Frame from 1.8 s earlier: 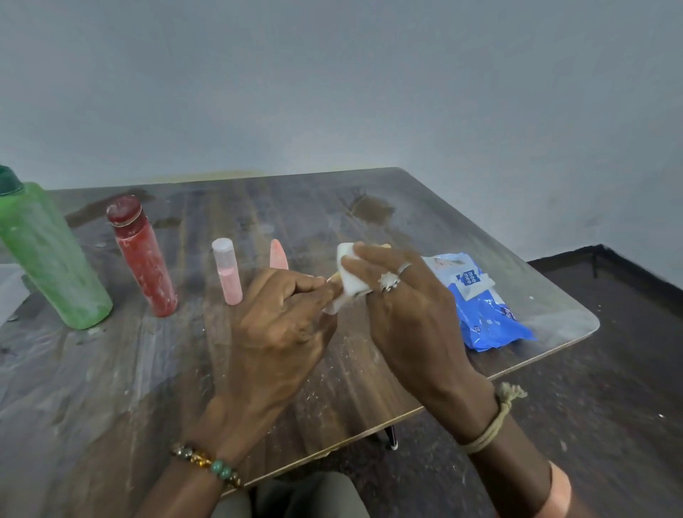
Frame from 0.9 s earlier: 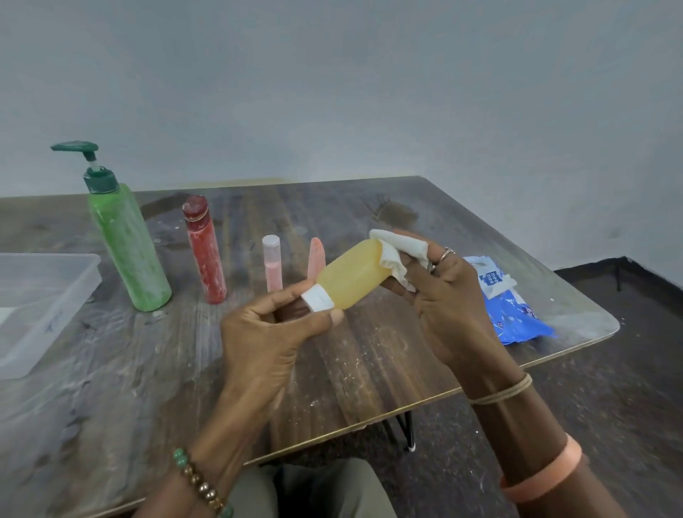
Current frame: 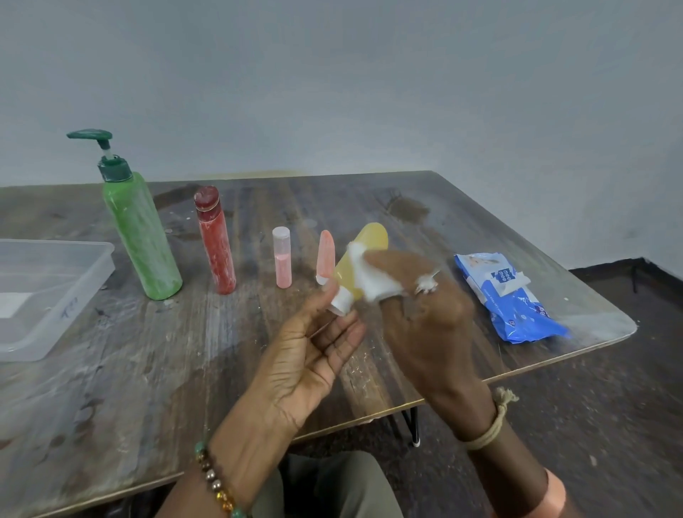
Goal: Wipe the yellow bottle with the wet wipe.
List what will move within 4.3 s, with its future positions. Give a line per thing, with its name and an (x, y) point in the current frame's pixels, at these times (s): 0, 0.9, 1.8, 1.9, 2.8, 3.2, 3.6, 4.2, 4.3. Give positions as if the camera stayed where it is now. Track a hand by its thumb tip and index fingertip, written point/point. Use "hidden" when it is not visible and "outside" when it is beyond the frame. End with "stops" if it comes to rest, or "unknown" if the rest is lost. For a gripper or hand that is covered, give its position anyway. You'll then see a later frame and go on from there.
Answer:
yellow squeeze bottle with white cap: (359, 262) (354, 252) (343, 232) (342, 247) (337, 253) (340, 250) (351, 249) (340, 237) (332, 238)
white wet wipe: (370, 274) (410, 239) (389, 259) (386, 262) (345, 266) (336, 301) (374, 275) (371, 292) (373, 293)
left hand: (341, 289)/(349, 296) (332, 278)/(359, 294) (332, 282)/(349, 280) (333, 288)/(338, 280) (344, 291)/(312, 272) (347, 289)/(312, 265) (344, 297)/(317, 270) (339, 291)/(328, 273) (343, 295)/(334, 275)
right hand: (385, 275)/(378, 259) (419, 243)/(405, 214) unknown

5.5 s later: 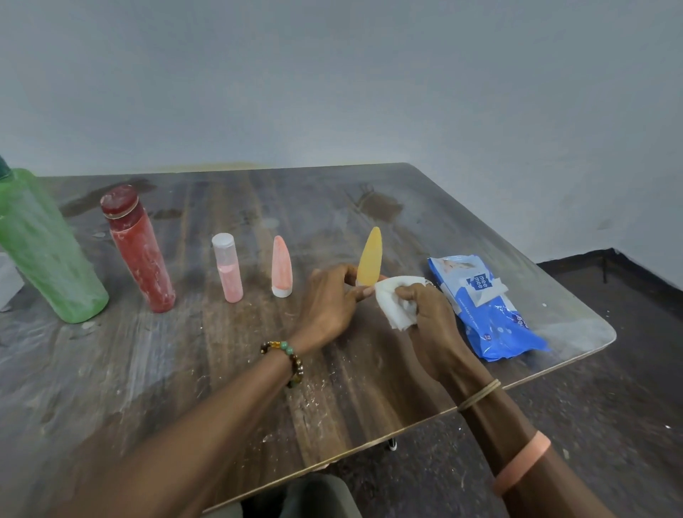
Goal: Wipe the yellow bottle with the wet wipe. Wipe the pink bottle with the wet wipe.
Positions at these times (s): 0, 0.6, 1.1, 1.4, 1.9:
white wet wipe: (397, 299) (395, 284) (403, 286) (360, 290) (316, 294)
left hand: (372, 283)/(368, 280) (370, 272)/(361, 276) (369, 282)/(356, 264) (308, 295)/(295, 285) (286, 297)/(278, 290)
right hand: (394, 291)/(385, 296) (395, 278)/(399, 281) (401, 276)/(407, 282) (360, 280)/(355, 286) (317, 285)/(304, 285)

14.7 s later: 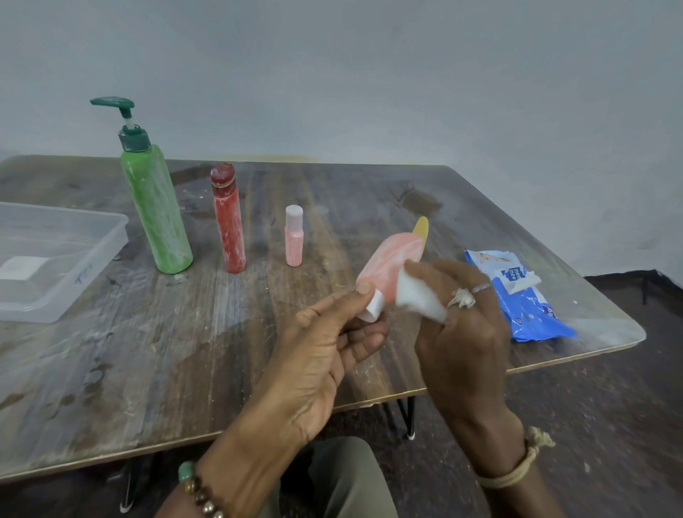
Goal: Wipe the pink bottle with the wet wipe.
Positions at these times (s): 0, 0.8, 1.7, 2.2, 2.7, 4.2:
pink squeeze bottle with white cap: (388, 269) (387, 267) (380, 246) (382, 239) (381, 252) (380, 252)
white wet wipe: (417, 296) (411, 292) (404, 273) (385, 277) (406, 274) (371, 317)
left hand: (371, 291)/(385, 304) (369, 290)/(374, 281) (365, 268)/(363, 271) (366, 271)/(358, 260) (354, 270)/(359, 277) (350, 280)/(360, 279)
right hand: (465, 309)/(457, 279) (428, 287)/(418, 254) (415, 273)/(401, 241) (405, 268)/(395, 238) (425, 270)/(419, 237) (385, 301)/(377, 273)

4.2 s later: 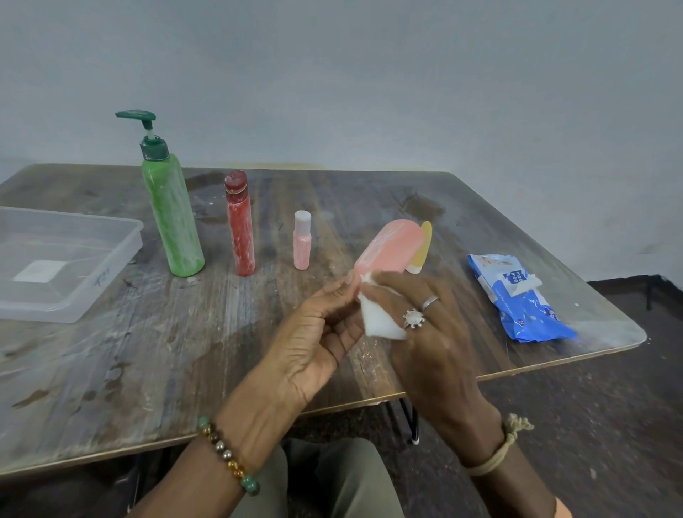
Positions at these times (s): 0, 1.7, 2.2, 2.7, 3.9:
pink squeeze bottle with white cap: (387, 253) (378, 246) (377, 251) (376, 256) (376, 272)
white wet wipe: (379, 315) (391, 295) (377, 301) (360, 309) (404, 266)
left hand: (360, 280)/(368, 280) (374, 303)/(354, 267) unknown
right hand: (392, 300)/(385, 274) (390, 288)/(393, 259) unknown

